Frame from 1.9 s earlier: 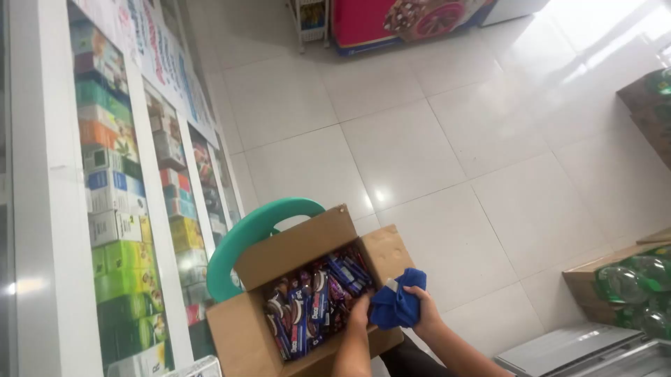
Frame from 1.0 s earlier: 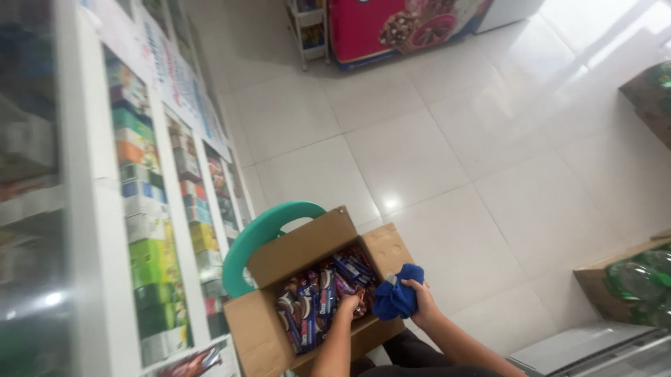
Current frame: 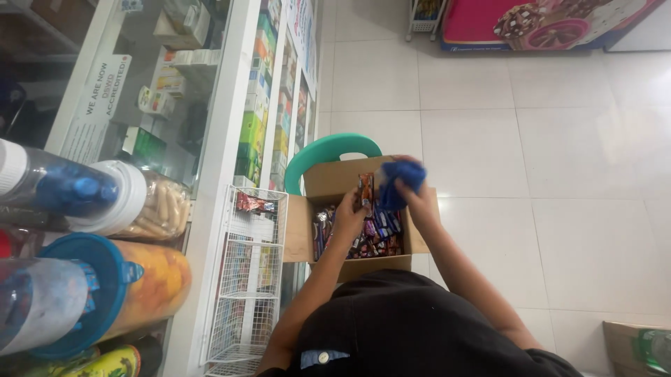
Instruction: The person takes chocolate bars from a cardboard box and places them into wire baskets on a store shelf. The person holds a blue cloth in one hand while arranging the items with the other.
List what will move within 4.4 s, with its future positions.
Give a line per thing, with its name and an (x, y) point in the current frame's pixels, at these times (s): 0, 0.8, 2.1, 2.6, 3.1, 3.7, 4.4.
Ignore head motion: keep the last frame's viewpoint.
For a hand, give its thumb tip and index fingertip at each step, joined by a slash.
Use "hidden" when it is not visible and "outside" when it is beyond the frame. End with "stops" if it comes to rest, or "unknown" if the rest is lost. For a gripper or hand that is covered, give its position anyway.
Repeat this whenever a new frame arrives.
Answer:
blue cloth: (401, 183) (387, 189) (368, 141) (357, 153) (341, 162) (350, 148) (365, 145)
orange-brown Cloud 9 chocolate bar: (365, 193) (373, 201) (252, 145) (258, 152) (256, 130) (265, 116) (268, 127)
left hand: (370, 206)/(359, 187) (381, 212)/(387, 199) (277, 202)/(251, 190) (272, 198)/(260, 191) (294, 176)/(270, 161) (305, 144)/(294, 146) (304, 156)/(269, 152)
right hand: (381, 172)/(393, 160) (371, 196)/(383, 172) (369, 123)/(367, 115) (357, 140)/(361, 129) (335, 161)/(336, 136) (341, 147)/(348, 125) (356, 144)/(359, 124)

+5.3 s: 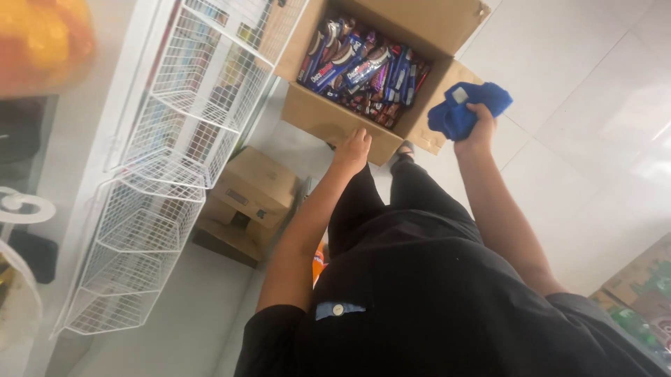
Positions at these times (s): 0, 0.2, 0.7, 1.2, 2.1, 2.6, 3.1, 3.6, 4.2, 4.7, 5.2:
blue cloth: (468, 110) (463, 115) (473, 113) (496, 114) (362, 174) (326, 171) (367, 163) (424, 95) (401, 108) (450, 43) (396, 50)
orange-brown Cloud 9 chocolate bar: hidden hidden hidden hidden (334, 162) (286, 161) (328, 122) (321, 92) (359, 66) outside outside
left hand: (361, 146)/(362, 145) (382, 137)/(382, 132) (382, 97)/(377, 102) (395, 98)/(387, 97) (348, 193)/(345, 178) (272, 190)/(271, 176) (356, 139)/(351, 131) (257, 116)/(266, 118) (323, 110)/(316, 116) outside/(203, 7) outside
right hand: (469, 106)/(483, 107) (460, 112)/(481, 106) (475, 100)/(485, 88) (484, 118)/(495, 85) (361, 188)/(351, 143) (311, 196)/(301, 153) (343, 196)/(358, 115) (449, 80)/(406, 62) (390, 96)/(403, 89) (453, 36)/(454, 9) (380, 43)/(400, 19)

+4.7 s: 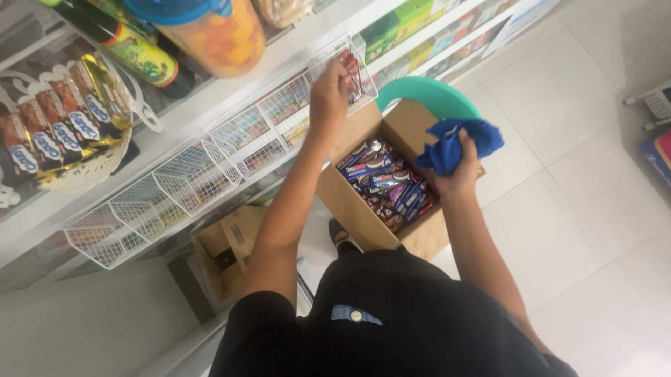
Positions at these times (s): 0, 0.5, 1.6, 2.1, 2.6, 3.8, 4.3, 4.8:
blue cloth: (458, 145) (425, 150) (461, 183) (457, 191) (454, 184) (405, 147) (412, 129) (392, 156)
orange-brown Cloud 9 chocolate bar: (349, 71) (366, 69) hidden (350, 73) stops
orange-brown Cloud 9 chocolate bar: hidden hidden hidden hidden hidden (372, 164) (382, 133) (370, 148)
left hand: (345, 72)/(345, 77) (376, 79)/(357, 64) (391, 241)/(389, 238) (394, 208)/(382, 208) (394, 216)/(381, 215) (401, 185)/(395, 165) (377, 160)/(375, 144) (365, 166)/(357, 151)
right hand: (461, 133)/(462, 134) (417, 140)/(431, 137) (461, 179)/(464, 173) (457, 184)/(460, 179) (455, 172)/(457, 172) (397, 150)/(409, 130) (408, 133)/(411, 115) (380, 159)/(391, 147)

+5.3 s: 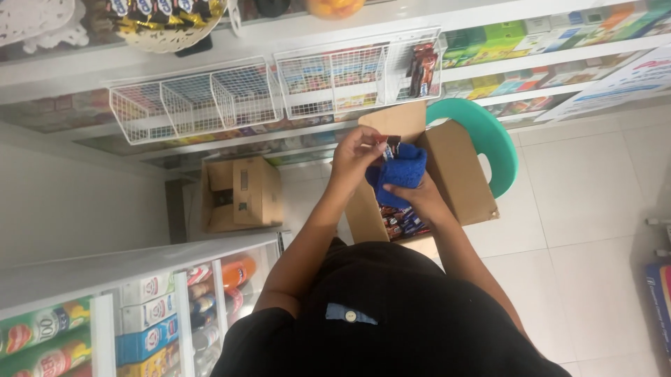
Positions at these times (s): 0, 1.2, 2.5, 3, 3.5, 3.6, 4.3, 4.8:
blue cloth: (397, 174) (468, 133) (483, 171) (475, 186) (473, 187) (472, 188) (471, 185) (469, 183)
orange-brown Cloud 9 chocolate bar: (390, 150) (422, 139) hidden hidden hidden hidden hidden hidden
left hand: (386, 144)/(380, 136) (437, 153)/(435, 123) (404, 216)/(404, 216) (394, 209)/(388, 208) (399, 227)/(386, 207) (397, 225)/(388, 206) (404, 213)/(392, 211) (404, 216)/(394, 205)
right hand: (382, 192)/(397, 164) (462, 138)/(480, 122) (509, 169)/(490, 169) (493, 180)/(481, 185) (488, 181)/(480, 186) stops

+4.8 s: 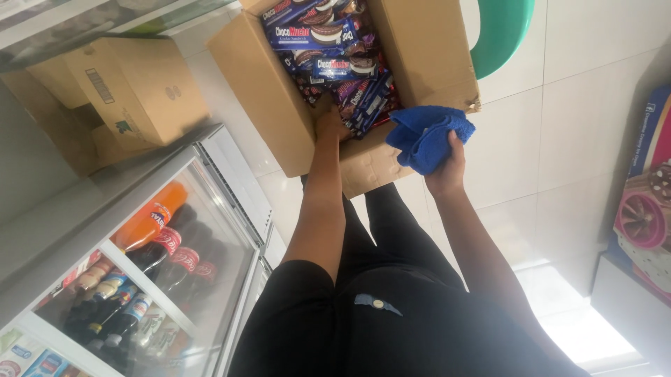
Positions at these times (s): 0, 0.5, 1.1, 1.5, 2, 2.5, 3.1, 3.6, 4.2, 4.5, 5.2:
bunch of orange-brown chocolate bars: hidden hidden hidden (354, 138) (329, 23) (326, 18) stops
brown chocolate bar: hidden hidden hidden hidden hidden hidden hidden hidden (332, 95) (331, 98) (364, 109)
left hand: (348, 129)/(336, 109) (357, 130)/(336, 107) (362, 134)/(338, 105) (357, 148)/(347, 133) (316, 56)/(316, 3) (340, 103)/(336, 91) (354, 110)/(328, 101) (353, 118)/(337, 107) (331, 95)/(333, 91) (343, 80)/(328, 87) (364, 121)/(357, 108)
right hand: (457, 133)/(442, 134) (457, 136)/(444, 136) (461, 138)/(450, 134) (460, 134)/(449, 131) (457, 135)/(452, 132) (460, 126)/(446, 123) (458, 125)/(447, 127) (460, 129)/(449, 131) (457, 119)/(447, 119) (461, 122)/(448, 121) (463, 135)/(449, 135)

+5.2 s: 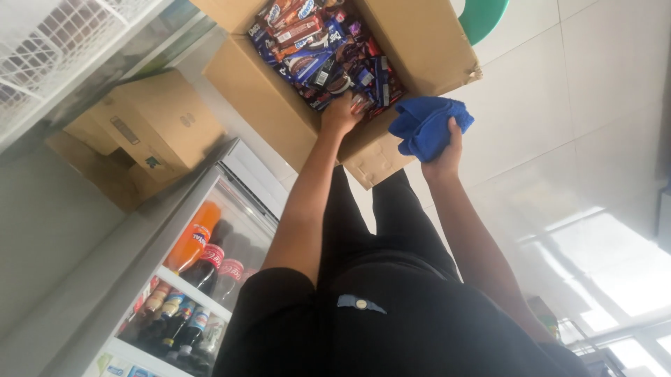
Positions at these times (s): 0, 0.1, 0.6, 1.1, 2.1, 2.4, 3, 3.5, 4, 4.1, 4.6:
blue cloth: (430, 127) (434, 127) (437, 127) (448, 127) (442, 118) (444, 116) (446, 118) (441, 124) (391, 143) (387, 155) (426, 178)
brown chocolate bar: (358, 105) (351, 76) (281, 42) (281, 42) (281, 42) (281, 42) (281, 42) (281, 42) (281, 42) (281, 42) hidden
orange-brown Cloud 9 chocolate bar: hidden hidden hidden hidden hidden hidden hidden (340, 84) (382, 145) (376, 157) (312, 166)
left hand: (360, 117)/(352, 105) (355, 85)/(344, 74) (335, 68)/(318, 47) (351, 116)/(334, 85) (333, 107)/(322, 95) (334, 100)/(320, 92) (339, 92)/(343, 103) (344, 85)/(343, 86) (380, 168)/(386, 152) (378, 180)/(377, 159) (297, 194)/(296, 167)
right hand: (456, 120)/(445, 119) (458, 124)/(451, 121) (462, 124)/(453, 124) (476, 121)/(461, 120) (468, 107)/(458, 108) (469, 104)/(461, 106) (469, 107)/(464, 110) (466, 114)/(460, 115) (379, 158)/(394, 145) (375, 158)/(394, 145) (448, 192)/(439, 143)

